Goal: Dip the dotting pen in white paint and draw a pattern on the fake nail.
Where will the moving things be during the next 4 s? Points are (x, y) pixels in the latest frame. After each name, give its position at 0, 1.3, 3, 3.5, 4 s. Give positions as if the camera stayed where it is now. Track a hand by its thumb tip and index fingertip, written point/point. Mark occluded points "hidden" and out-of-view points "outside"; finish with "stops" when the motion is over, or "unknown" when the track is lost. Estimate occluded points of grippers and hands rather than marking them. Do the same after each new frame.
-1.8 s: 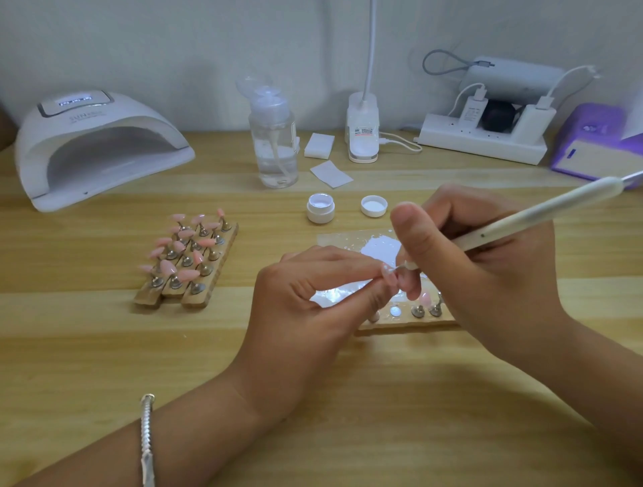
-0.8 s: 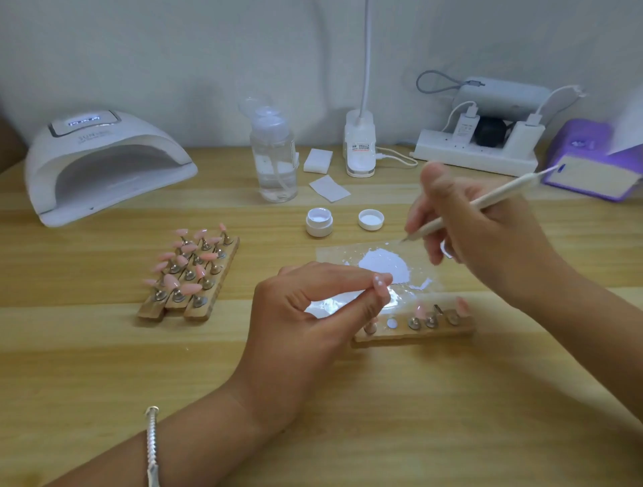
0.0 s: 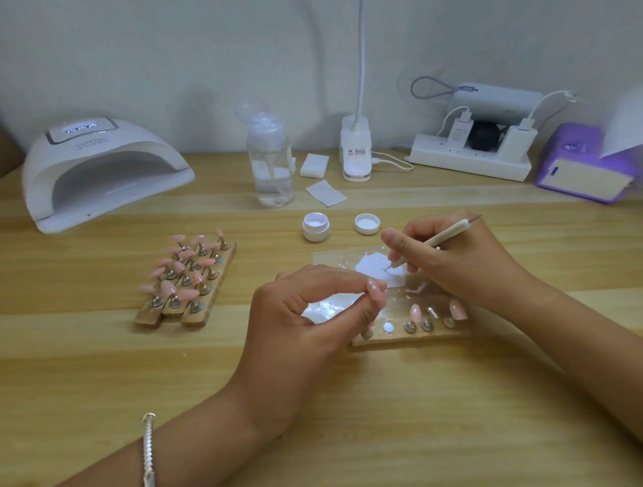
white dotting pen: (436, 241) (483, 238) (501, 210) (471, 229) (447, 245)
pink fake nail on metal stand: (376, 291) (376, 289) (370, 283) (368, 285) (384, 271)
left hand: (385, 293)/(387, 295) (384, 291)/(382, 292) (379, 291)/(382, 288) (377, 288)/(329, 263) (398, 322)/(363, 265)
right hand: (381, 229)/(390, 259) (383, 223)/(398, 272) (420, 164)/(393, 203) unknown

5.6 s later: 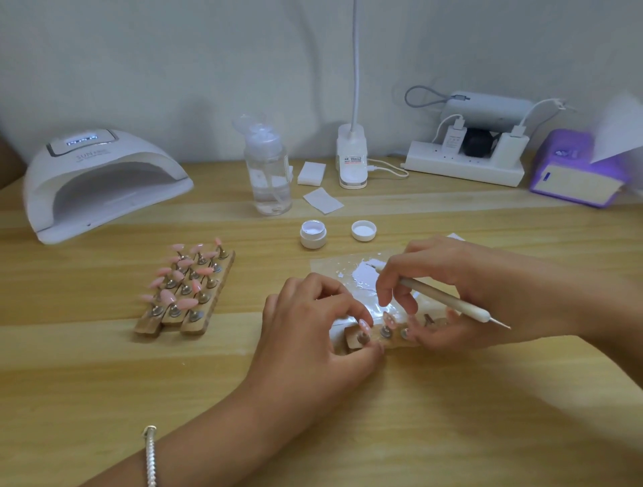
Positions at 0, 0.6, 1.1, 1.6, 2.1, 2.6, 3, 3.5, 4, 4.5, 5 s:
white dotting pen: (438, 295) (443, 271) (449, 245) (452, 245) (446, 247) (435, 249) stops
pink fake nail on metal stand: (408, 329) (389, 309) (370, 288) (348, 283) stops
left hand: (383, 349)/(376, 332) (391, 348)/(381, 322) (370, 296)/(378, 297) (348, 292)/(359, 296) (350, 292)/(363, 300) (347, 292)/(359, 301) stops

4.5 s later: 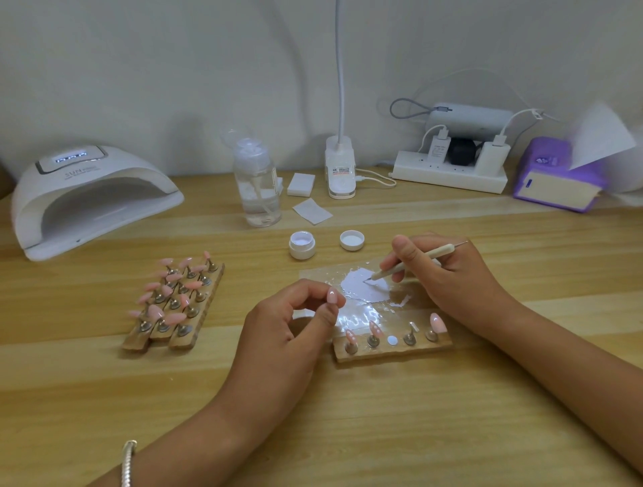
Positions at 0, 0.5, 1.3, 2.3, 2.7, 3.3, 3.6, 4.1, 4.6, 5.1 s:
white dotting pen: (417, 260) (417, 261) (437, 245) (464, 274) (460, 275) (457, 276) (457, 276) (457, 257) (435, 243) (424, 258)
pink fake nail on metal stand: (333, 297) (333, 298) (343, 300) (362, 313) (361, 314) (361, 314) (362, 314) (362, 313) (360, 311) (358, 310)
left hand: (333, 301)/(343, 311) (333, 301)/(343, 310) (347, 314)/(354, 314) (367, 312)/(377, 305) (369, 312)/(375, 291) (370, 313)/(376, 292) (369, 315)/(381, 309) (367, 317)/(372, 318) (365, 315)/(372, 323) (364, 312)/(369, 317)
right hand: (396, 235)/(383, 265) (398, 235)/(384, 263) (421, 219)/(393, 237) (375, 246)/(381, 293) (368, 250)/(377, 294) (368, 253)/(377, 296) (368, 254)/(377, 295) (382, 234)/(390, 284) (396, 214)/(388, 259) (384, 234)/(381, 270)

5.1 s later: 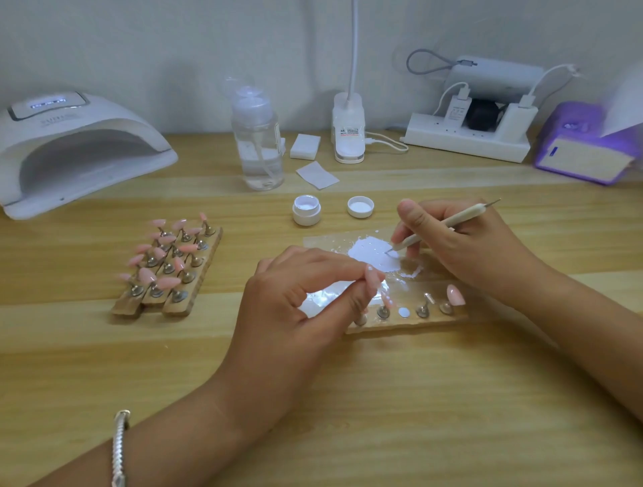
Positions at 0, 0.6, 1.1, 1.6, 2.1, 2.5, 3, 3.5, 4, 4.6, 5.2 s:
white dotting pen: (444, 225) (450, 225) (450, 226) (443, 226) (427, 233) (426, 233) (433, 229) (453, 200) (506, 234) (498, 244) (495, 244)
left hand: (379, 280)/(384, 286) (379, 280)/(384, 286) (380, 283)/(382, 287) (379, 283)/(382, 287) (378, 282)/(384, 286) (381, 281)/(384, 286) (378, 283)/(384, 286) (381, 284)/(387, 289) (383, 288)/(390, 287) (384, 286)/(401, 282) (385, 285)/(400, 270)
right hand: (401, 196)/(394, 238) (410, 192)/(400, 239) (412, 193)/(401, 239) (427, 180)/(394, 223) (404, 203)/(391, 231) (403, 206)/(390, 232) (408, 200)/(393, 228) (436, 157)/(399, 190) (400, 207)/(418, 261) (392, 215)/(399, 267) (387, 220)/(395, 269)

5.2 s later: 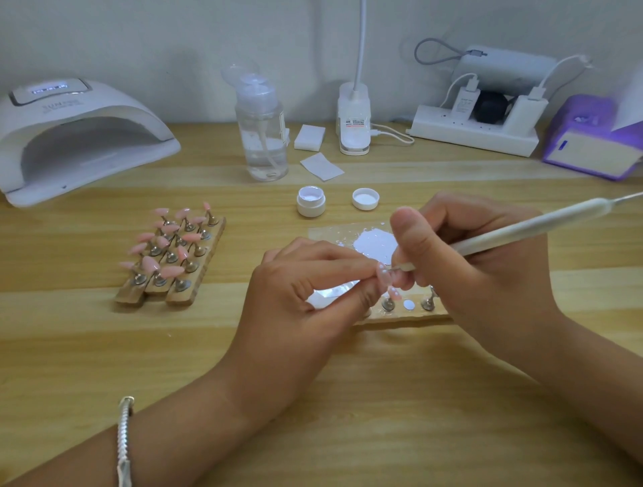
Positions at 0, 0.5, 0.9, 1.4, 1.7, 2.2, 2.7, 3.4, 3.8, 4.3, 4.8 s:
white dotting pen: (506, 235) (506, 235) (508, 228) (473, 191) (454, 213) (455, 217) (459, 216) (455, 218) stops
pink fake nail on metal stand: (384, 274) (384, 275) (384, 273) (382, 270) (364, 251) (348, 238) stops
left hand: (392, 276)/(408, 261) (394, 277)/(410, 268) (391, 277)/(403, 273) (388, 275)/(395, 279) (371, 260)/(379, 262) (354, 244)/(367, 249) stops
right hand: (396, 210)/(402, 260) (394, 211)/(404, 261) (400, 202)/(411, 258) (444, 150)/(408, 211) (422, 181)/(408, 232) (425, 186)/(410, 232) (429, 182)/(412, 229) (426, 185)/(408, 233) (418, 192)/(404, 237) stops

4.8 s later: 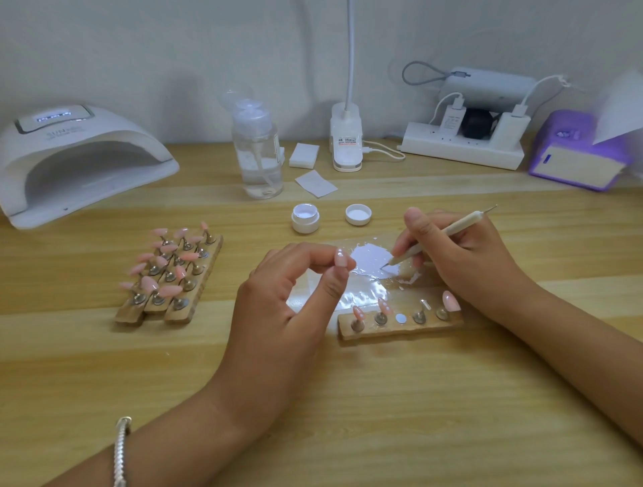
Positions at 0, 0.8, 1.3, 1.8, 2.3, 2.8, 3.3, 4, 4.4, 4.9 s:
white dotting pen: (438, 236) (463, 213) (493, 251) (490, 257) (496, 252) (486, 258) (484, 257) (481, 256) (489, 247) (515, 166)
pink fake nail on metal stand: (341, 259) (361, 276) (365, 279) stops
left hand: (348, 262)/(361, 268) (364, 283)/(372, 281) (371, 283)/(378, 284) (372, 285)/(383, 280) (375, 285)/(382, 286) (372, 287)/(382, 281) (373, 288)/(385, 281) (373, 289)/(384, 282) (372, 288)/(383, 285) (373, 285)/(384, 287)
right hand: (410, 208)/(396, 251) (450, 174)/(400, 209) (394, 221)/(394, 264) (393, 219)/(392, 270) (394, 216)/(396, 266) (388, 224)/(390, 273) (381, 230)/(388, 274) (380, 228)/(384, 272) (394, 219)/(397, 272) (442, 132)/(424, 171)

